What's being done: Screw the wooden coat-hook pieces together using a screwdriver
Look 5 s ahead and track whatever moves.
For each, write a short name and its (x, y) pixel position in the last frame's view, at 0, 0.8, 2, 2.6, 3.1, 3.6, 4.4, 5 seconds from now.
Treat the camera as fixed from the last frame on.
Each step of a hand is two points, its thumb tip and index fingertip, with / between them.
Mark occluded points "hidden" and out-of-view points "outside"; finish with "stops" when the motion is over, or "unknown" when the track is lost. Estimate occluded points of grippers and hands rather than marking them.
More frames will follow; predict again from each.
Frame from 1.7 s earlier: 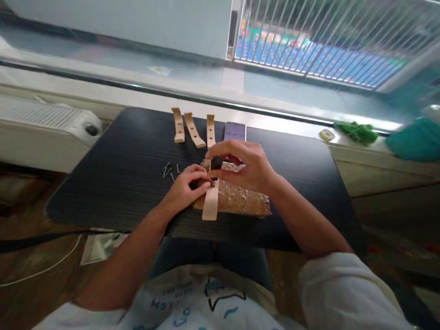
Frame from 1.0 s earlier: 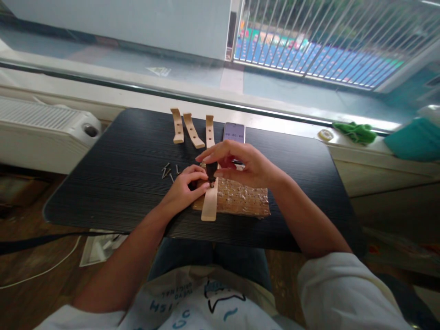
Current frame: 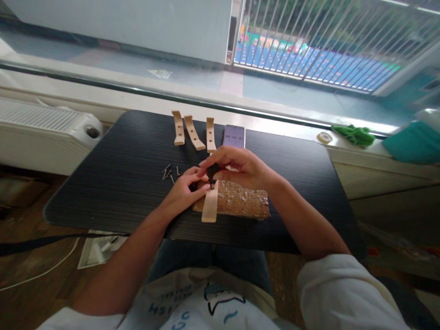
right hand: (213, 178)/(199, 168) (207, 176)/(202, 163) (205, 172)/(209, 163) (203, 169)/(213, 163) (203, 174)/(208, 162) (217, 177)/(194, 163) (213, 175)/(198, 164) (208, 174)/(201, 158)

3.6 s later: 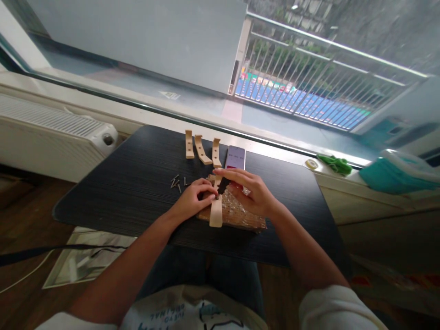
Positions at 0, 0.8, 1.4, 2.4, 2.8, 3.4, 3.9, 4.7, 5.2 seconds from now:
black-handled screwdriver: (223, 185) (223, 183) (224, 179) (226, 178) (226, 179) (223, 181) (249, 172) (266, 175) (269, 174)
left hand: (215, 196)/(217, 197) (215, 195)/(218, 195) (215, 196)/(218, 196) (215, 196)/(218, 195) (215, 195)/(218, 196) (215, 196)/(217, 196) (214, 196)/(219, 196) (215, 194)/(217, 193) (202, 172)/(201, 172)
right hand: (229, 186)/(213, 173) (224, 185)/(213, 175) (221, 184)/(216, 171) (219, 182)/(221, 171) (219, 184)/(221, 172) (222, 188)/(217, 174) (256, 167)/(260, 157) (273, 171)/(271, 164) (276, 170)/(274, 163)

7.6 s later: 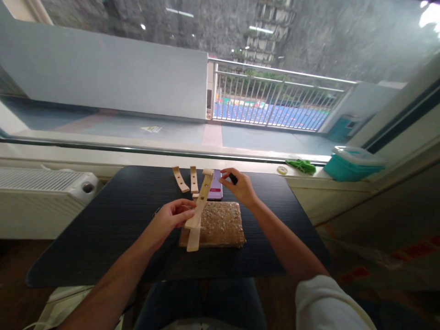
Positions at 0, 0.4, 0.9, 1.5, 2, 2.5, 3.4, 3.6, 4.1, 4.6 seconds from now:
black-handled screwdriver: (233, 179) (230, 181) (225, 189) (219, 195) stops
curved wooden coat hook: (202, 199) (208, 204) (213, 217) (207, 221) (208, 222) (209, 222) (209, 224) (209, 224) (211, 228) (211, 228)
left hand: (199, 213)/(196, 208) (203, 215)/(202, 212) (189, 221)/(193, 223) (193, 233)/(208, 224) (191, 226)/(202, 226) (193, 229)/(207, 224) (194, 231)/(208, 224) (194, 233)/(208, 224) (186, 219)/(194, 218) (180, 211)/(189, 213)
right hand: (219, 180)/(220, 173) (219, 181)/(219, 180) (217, 191)/(215, 190) (211, 196)/(207, 194) (212, 198)/(208, 195) stops

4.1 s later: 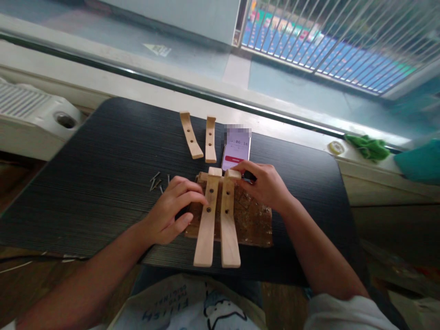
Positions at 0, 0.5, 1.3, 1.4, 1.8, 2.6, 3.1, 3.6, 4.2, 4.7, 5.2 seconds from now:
left hand: (194, 215)/(207, 205) (186, 195)/(199, 196) (202, 217)/(221, 206) (205, 219)/(223, 206) (206, 216)/(222, 206) stops

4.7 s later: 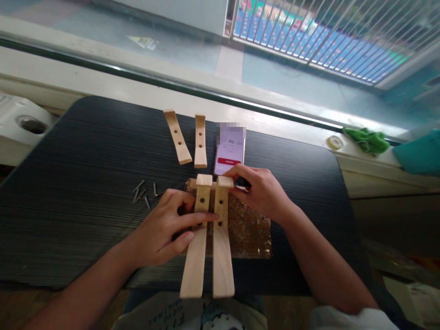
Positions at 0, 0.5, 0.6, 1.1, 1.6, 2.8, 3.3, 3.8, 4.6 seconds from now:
black-handled screwdriver: (242, 185) (242, 184) (242, 184) (241, 184) (241, 183) (241, 183) (242, 182) (249, 184) (268, 242)
left hand: (195, 231)/(215, 217) (195, 230)/(215, 218) (195, 230)/(216, 218) (195, 231)/(215, 217) (195, 231)/(215, 217) (184, 229)/(194, 214) (192, 289)/(197, 248) (188, 270)/(182, 227) (181, 219)/(188, 203)
right hand: (230, 186)/(223, 179) (229, 186)/(222, 176) (229, 186)/(222, 177) (228, 187)/(223, 180) (227, 186)/(222, 177) (226, 187)/(221, 177) (227, 188)/(223, 178) (232, 190)/(228, 171) (195, 324)/(207, 292)

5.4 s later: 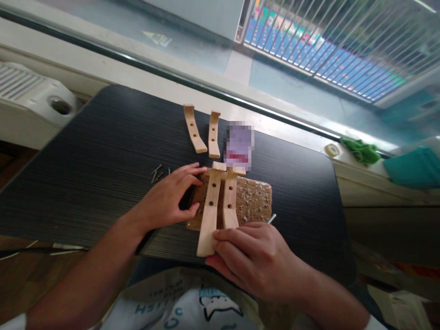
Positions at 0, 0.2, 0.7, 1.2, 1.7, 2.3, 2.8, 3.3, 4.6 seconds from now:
black-handled screwdriver: (272, 219) (271, 219) (269, 206) (262, 199) (272, 200) (286, 201) (277, 193) (308, 184) (308, 184)
left hand: (196, 201)/(202, 187) (196, 201)/(202, 187) (195, 200)/(202, 188) (196, 196)/(202, 187) (196, 196)/(202, 187) (197, 195)/(203, 186) (191, 185)/(195, 177) (165, 181)/(165, 177) (158, 162)/(157, 162)
right hand: (209, 258)/(219, 255) (208, 257)/(219, 254) (250, 202)/(246, 197) (246, 197)/(245, 189) (232, 207)/(231, 192) (230, 207)/(231, 193) (261, 188)/(256, 185) (295, 175)/(290, 177) (294, 174)/(288, 176)

